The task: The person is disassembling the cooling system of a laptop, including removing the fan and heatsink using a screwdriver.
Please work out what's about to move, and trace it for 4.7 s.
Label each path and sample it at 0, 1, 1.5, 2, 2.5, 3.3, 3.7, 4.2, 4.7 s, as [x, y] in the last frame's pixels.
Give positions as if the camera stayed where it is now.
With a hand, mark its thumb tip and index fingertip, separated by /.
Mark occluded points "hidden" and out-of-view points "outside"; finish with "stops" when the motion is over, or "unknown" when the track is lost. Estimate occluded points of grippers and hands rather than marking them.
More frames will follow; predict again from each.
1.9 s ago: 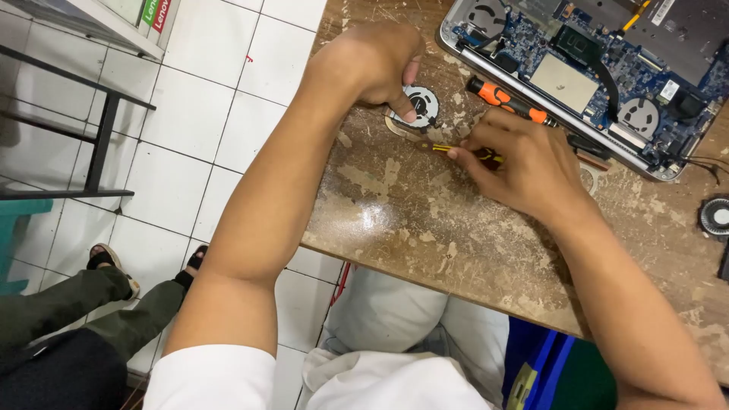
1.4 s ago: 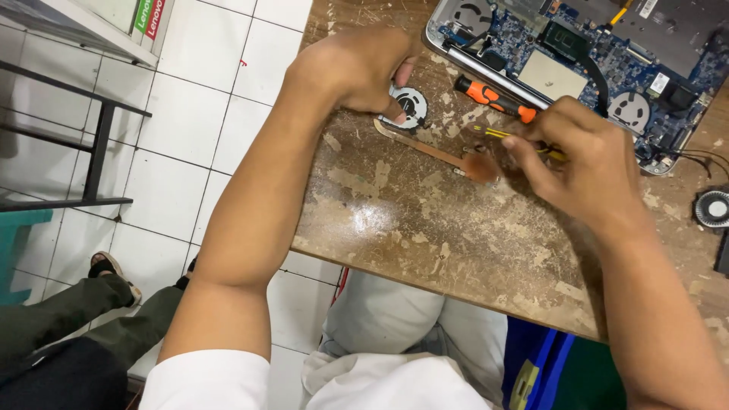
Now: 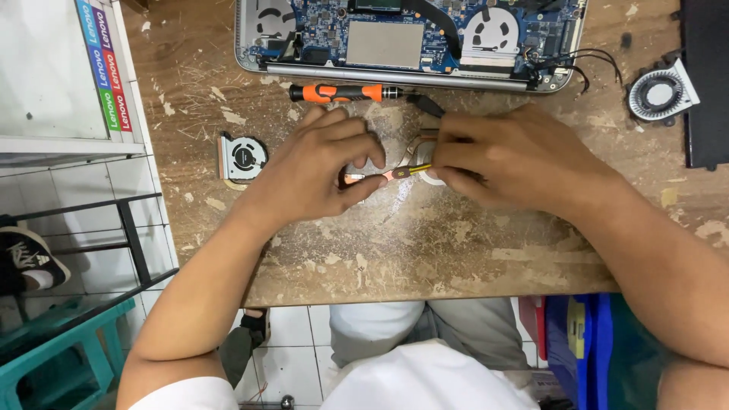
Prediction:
yellow utility knife: [424, 167] [454, 130] [438, 140] [427, 176] [450, 172] [468, 155] [474, 146] [465, 149] [463, 152]
copper heatsink pipe with attached fan: [359, 179] [366, 181] [366, 179] [365, 179] [370, 192] [369, 184] [373, 182] [374, 182] [383, 184]
left hand: [387, 188]/[378, 169] [394, 198]/[385, 172] [393, 194]/[381, 186] [394, 200]/[375, 188] [394, 201]/[378, 191] [400, 194]/[406, 144] [404, 196]/[412, 150] stops
right hand: [440, 162]/[446, 163] [450, 131]/[463, 126] [445, 143]/[461, 143] [439, 179]/[446, 176] [451, 177]/[455, 182] [469, 160]/[481, 168] [482, 151]/[477, 157] [478, 164]/[478, 167] [469, 165]/[485, 168]

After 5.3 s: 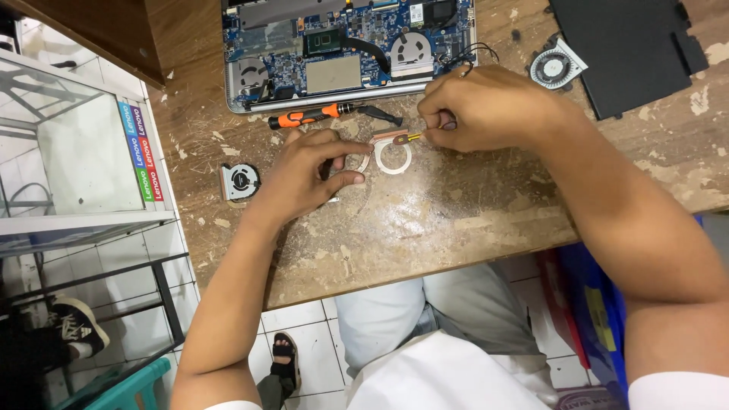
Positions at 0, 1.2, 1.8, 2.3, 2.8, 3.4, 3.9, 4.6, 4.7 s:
yellow utility knife: [419, 136] [419, 158] [401, 145] [419, 135] [408, 163] [422, 129] [408, 131] [392, 136] [394, 135]
left hand: [362, 186]/[370, 152] [361, 185]/[364, 147] [361, 187]/[365, 155] [360, 186]/[368, 155] [362, 187]/[363, 141] [360, 187]/[368, 137] [362, 188]/[363, 124] [359, 189]/[369, 132] [361, 189]/[371, 131]
right hand: [436, 130]/[461, 130] [439, 151]/[455, 153] [398, 149]/[414, 143] [425, 136]/[451, 134] [423, 161]/[447, 156] [423, 131]/[440, 132] [408, 135]/[421, 130] [397, 138]/[416, 133] [396, 141]/[415, 135]

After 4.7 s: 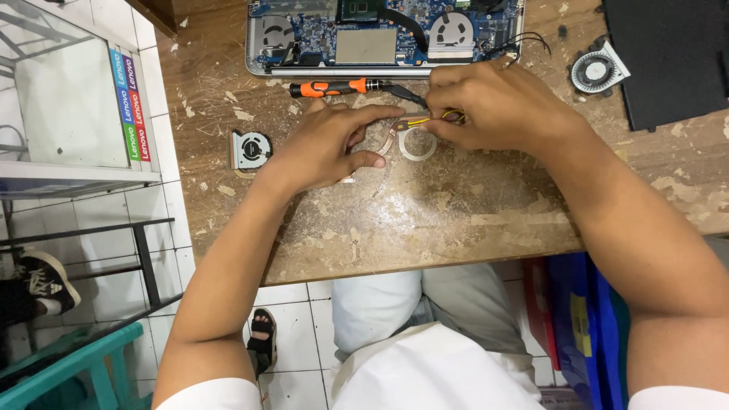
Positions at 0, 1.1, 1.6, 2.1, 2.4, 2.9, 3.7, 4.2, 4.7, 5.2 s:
yellow utility knife: [426, 120] [461, 131] [436, 128] [430, 130] [428, 129] [421, 134] [421, 148] [412, 147] [414, 149] [414, 153]
copper heatsink pipe with attached fan: [364, 155] [371, 154] [373, 155] [373, 155] [371, 155] [364, 155] [351, 158] [348, 158] [353, 159] [354, 159]
left hand: [385, 171]/[404, 111] [386, 169]/[401, 125] [388, 170]/[401, 125] [388, 168]/[401, 123] [389, 168]/[393, 126] [387, 166]/[392, 125] [366, 170]/[385, 129] stops
right hand: [428, 126]/[447, 122] [468, 134]/[497, 134] [441, 132]/[460, 136] [432, 134]/[456, 133] [438, 135]/[448, 142] [430, 137]/[432, 141] [428, 152]/[434, 154] [423, 157]/[430, 157] [427, 151]/[423, 155] [427, 155]/[423, 159]

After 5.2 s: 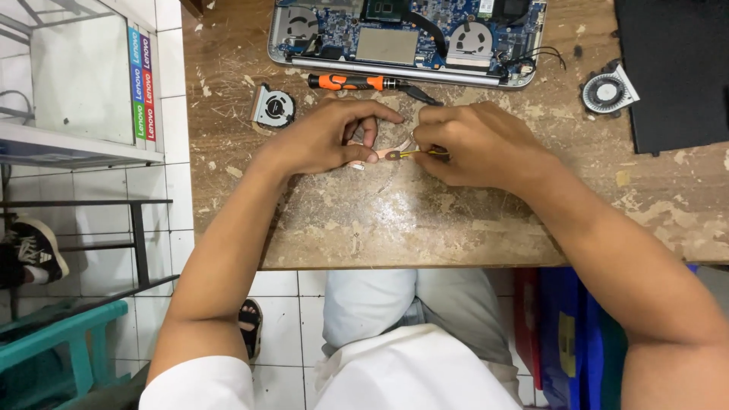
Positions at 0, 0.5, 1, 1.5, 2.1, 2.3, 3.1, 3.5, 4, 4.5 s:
yellow utility knife: [421, 153] [420, 148] [456, 117] [455, 117] [468, 93] [481, 86] [494, 99] [500, 97] [492, 69] [453, 94]
copper heatsink pipe with attached fan: [362, 153] [359, 151] [352, 152] [346, 152] [345, 155] [345, 151] [356, 132] [359, 125] [363, 123] [370, 113]
left hand: [374, 162]/[397, 126] [375, 160]/[396, 123] [361, 178]/[380, 140] [350, 178]/[358, 148] [343, 171]/[349, 154] [347, 165]/[354, 145] [355, 137]/[362, 136] [361, 128]/[370, 126] [368, 124]/[376, 116] [369, 117]/[370, 113]
right hand: [434, 156]/[430, 159] [432, 149]/[433, 156] [439, 117]/[464, 119] [441, 122]/[463, 123] [445, 99]/[459, 97] [443, 101]/[475, 105] [445, 107]/[455, 96] [450, 100]/[457, 91] [496, 82]/[465, 79] [446, 101]/[434, 92]

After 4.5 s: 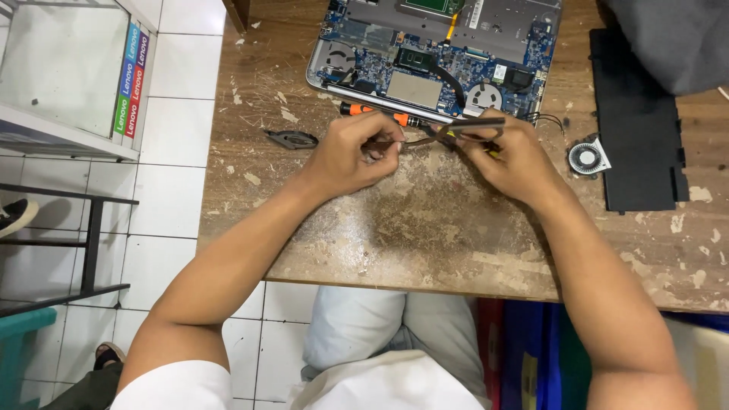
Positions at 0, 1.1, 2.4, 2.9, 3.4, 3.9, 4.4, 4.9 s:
yellow utility knife: [473, 139] [460, 162] [456, 162] [471, 162] [475, 160] [461, 161] [456, 162] [454, 160]
copper heatsink pipe with attached fan: [399, 143] [415, 150] [418, 152] [420, 148] [423, 145] [426, 148] [430, 153] [439, 156]
left hand: [399, 147]/[401, 144] [418, 153]/[423, 145] [416, 159]/[419, 150] [407, 146]/[404, 145] [399, 146]/[401, 144] [398, 144]/[399, 146] [414, 151]/[411, 152] [422, 154]/[421, 154]
right hand: [466, 144]/[456, 135] [424, 153]/[428, 158] [426, 157]/[426, 155] [451, 151]/[450, 146] [457, 143]/[458, 145] [442, 160]/[443, 135] [420, 155]/[423, 146] [421, 153]/[431, 153]

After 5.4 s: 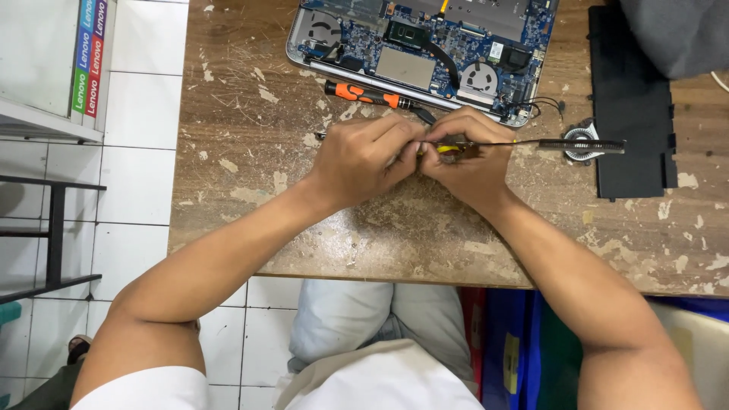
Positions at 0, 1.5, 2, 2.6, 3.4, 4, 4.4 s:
copper heatsink pipe with attached fan: [435, 143] [425, 134] stops
left hand: [421, 139]/[419, 140] [410, 135]/[408, 133] [404, 136]/[403, 135] [404, 135]/[403, 131] [408, 135]/[413, 122] stops
right hand: [416, 138]/[426, 142] [417, 141]/[430, 121] [414, 139]/[434, 129] [416, 136]/[443, 127] [417, 141]/[435, 112] stops

